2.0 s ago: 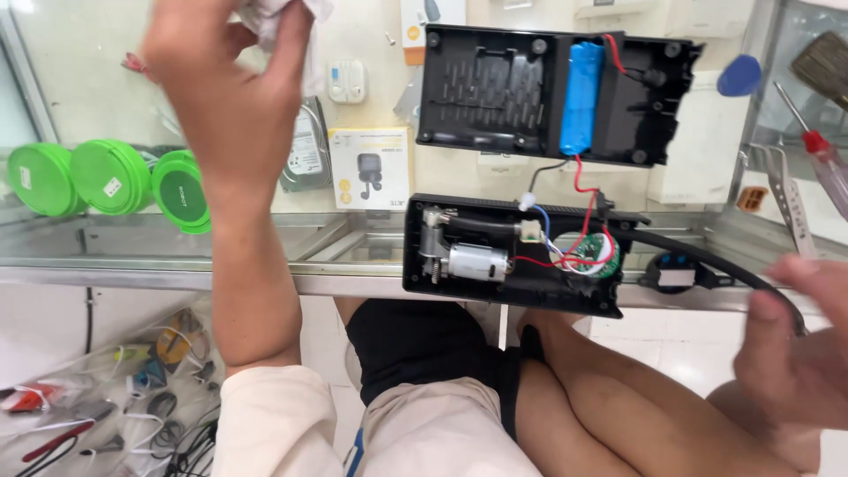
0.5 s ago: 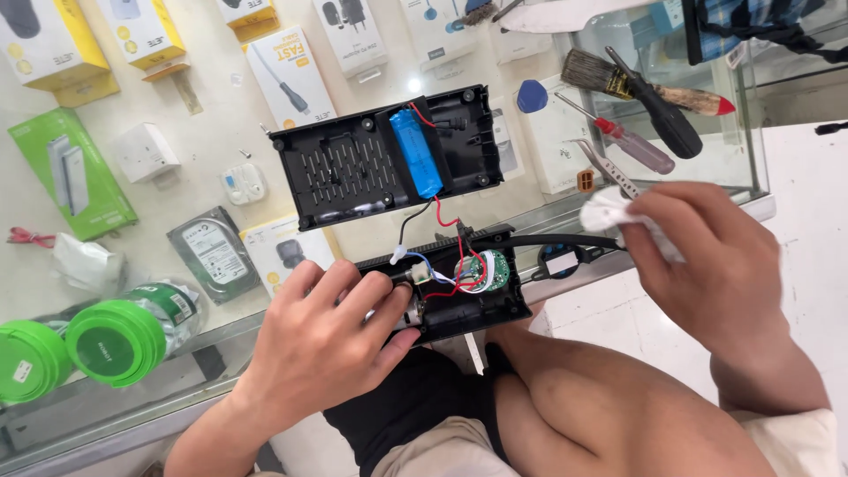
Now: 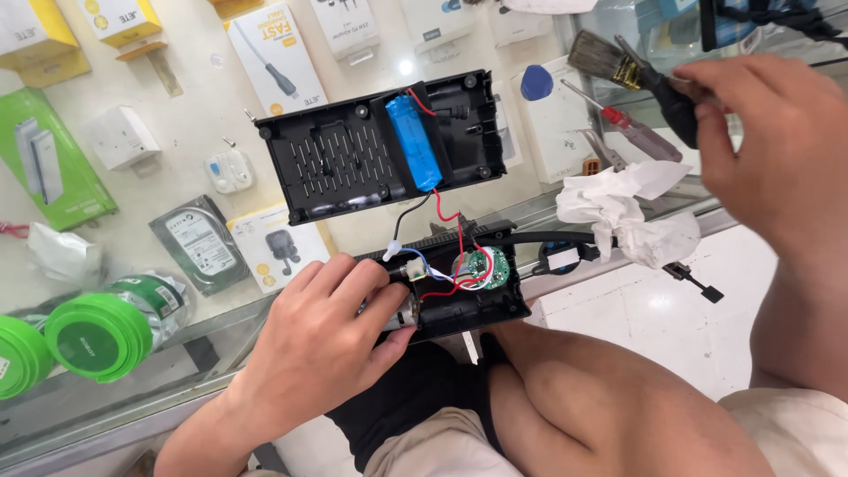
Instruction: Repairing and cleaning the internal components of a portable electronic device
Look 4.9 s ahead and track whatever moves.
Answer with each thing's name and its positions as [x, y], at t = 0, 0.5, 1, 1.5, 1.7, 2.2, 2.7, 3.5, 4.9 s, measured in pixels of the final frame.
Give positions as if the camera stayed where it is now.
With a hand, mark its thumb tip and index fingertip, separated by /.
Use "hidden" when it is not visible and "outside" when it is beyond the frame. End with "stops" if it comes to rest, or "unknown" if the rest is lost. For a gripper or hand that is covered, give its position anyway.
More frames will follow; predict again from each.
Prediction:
crumpled white tissue: [628, 212] [628, 212] [628, 212] [628, 212] [628, 212] [628, 212] [628, 212] [499, 310] [446, 310]
paintbrush with wooden handle: [639, 76] [670, 65] [527, 329] [473, 334] [483, 335] [623, 171] [638, 99] hidden hidden
left hand: [409, 316]/[390, 298] [400, 315]/[381, 302] [400, 313]/[378, 299] [400, 316]/[376, 305] [398, 318]/[373, 307] [398, 315]/[374, 309] [398, 306]/[379, 305] [406, 303]/[389, 290] [391, 286]/[375, 312]
right hand: [721, 99]/[682, 72] [665, 103]/[655, 70] [584, 368]/[556, 313] [468, 360]/[476, 324] [467, 365]/[460, 363] [578, 415]/[492, 357] [503, 387]/[452, 346] [481, 321]/[499, 320] [434, 333]/[418, 319]

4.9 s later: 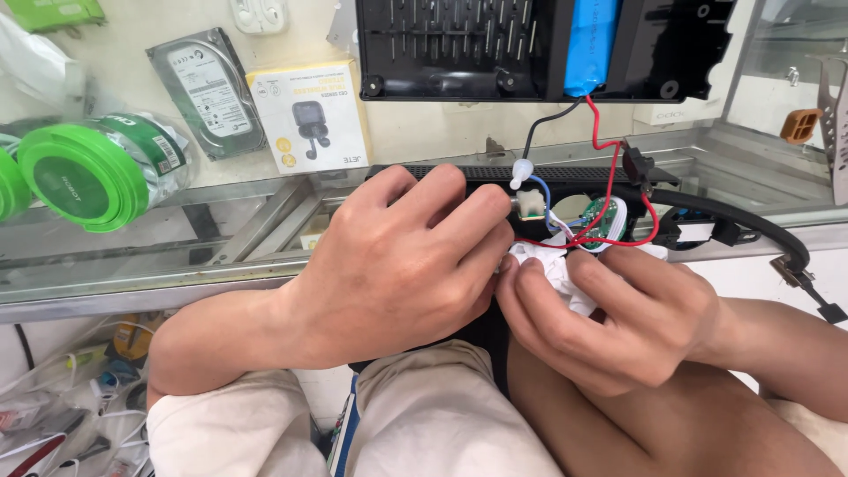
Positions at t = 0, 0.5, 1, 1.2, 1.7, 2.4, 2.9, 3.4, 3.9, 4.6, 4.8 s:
crumpled white tissue: [554, 272] [572, 268] [613, 329] [622, 328] [602, 290] [621, 295] [506, 269] [562, 266] [578, 271] [603, 277] [564, 263]
left hand: [497, 226]/[462, 254] [481, 239]/[463, 247] [473, 256]/[458, 253] [473, 261]/[457, 253] [481, 256]/[463, 249] [480, 256]/[463, 246] [476, 246]/[457, 253] [492, 236]/[463, 254] [482, 242]/[463, 247] [516, 260]/[480, 234] [521, 260]/[494, 226]
right hand: [545, 304]/[514, 275] [563, 267]/[568, 270] [655, 300]/[631, 290] [670, 288]/[638, 299] [575, 287]/[540, 268] [632, 313]/[629, 287] [546, 284]/[525, 270] [544, 288]/[516, 274] [561, 260]/[524, 256] [600, 317]/[584, 287] [591, 294]/[557, 276]

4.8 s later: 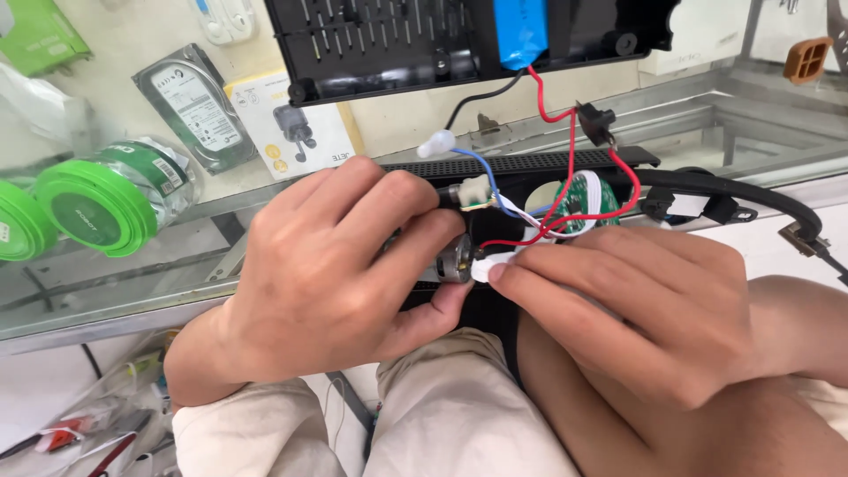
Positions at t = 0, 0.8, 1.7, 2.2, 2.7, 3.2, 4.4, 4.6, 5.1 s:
crumpled white tissue: [496, 268] [521, 291] [512, 245] [501, 235] [503, 240] [500, 235] [565, 260] [548, 261] [698, 246]
left hand: [466, 264]/[440, 228] [473, 270]/[450, 229] [477, 272]/[458, 216] [464, 257]/[450, 217] [467, 268]/[448, 217] [466, 258]/[449, 217] [464, 265]/[446, 218] [465, 267]/[447, 217] [466, 267]/[447, 224]
right hand: [540, 295]/[507, 277] [514, 254]/[497, 265] [552, 305]/[506, 274] [521, 303]/[483, 273] [539, 294]/[504, 270] [524, 284]/[486, 271] [576, 310]/[569, 283] [586, 300]/[570, 282] [739, 220]/[723, 201]

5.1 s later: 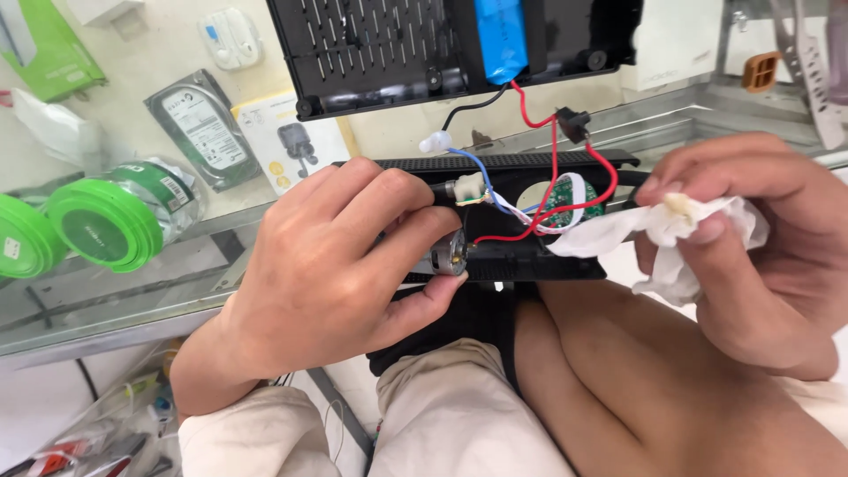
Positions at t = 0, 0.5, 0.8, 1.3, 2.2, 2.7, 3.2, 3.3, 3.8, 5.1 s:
crumpled white tissue: [669, 236] [764, 218] [829, 119] [811, 232] [682, 308] [549, 285] [501, 262] [494, 255] [496, 249] [497, 259]
left hand: [460, 258]/[441, 220] [461, 257]/[444, 225] [466, 257]/[447, 225] [468, 259]/[448, 227] [450, 265]/[435, 231] [454, 268]/[438, 227] [454, 253]/[441, 220] [457, 253]/[442, 219] [461, 255]/[445, 211] [444, 241]/[426, 224]
right hand: [702, 210]/[688, 195] outside/[733, 170] outside/[839, 64] outside [666, 316]/[659, 272] [561, 307]/[548, 300] [506, 280]/[489, 262] [511, 276]/[485, 264] [510, 268]/[481, 256] [510, 259]/[475, 260]

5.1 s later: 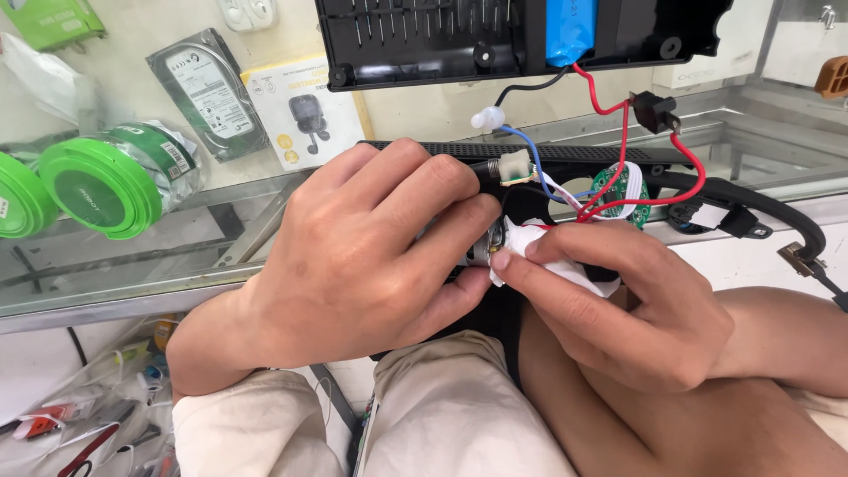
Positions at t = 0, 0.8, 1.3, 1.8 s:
crumpled white tissue: [537, 258] [530, 248] [535, 244] [524, 245]
right hand: [550, 259]/[514, 258] [526, 253]/[517, 249] [531, 265]/[518, 255] [543, 291]/[512, 266]

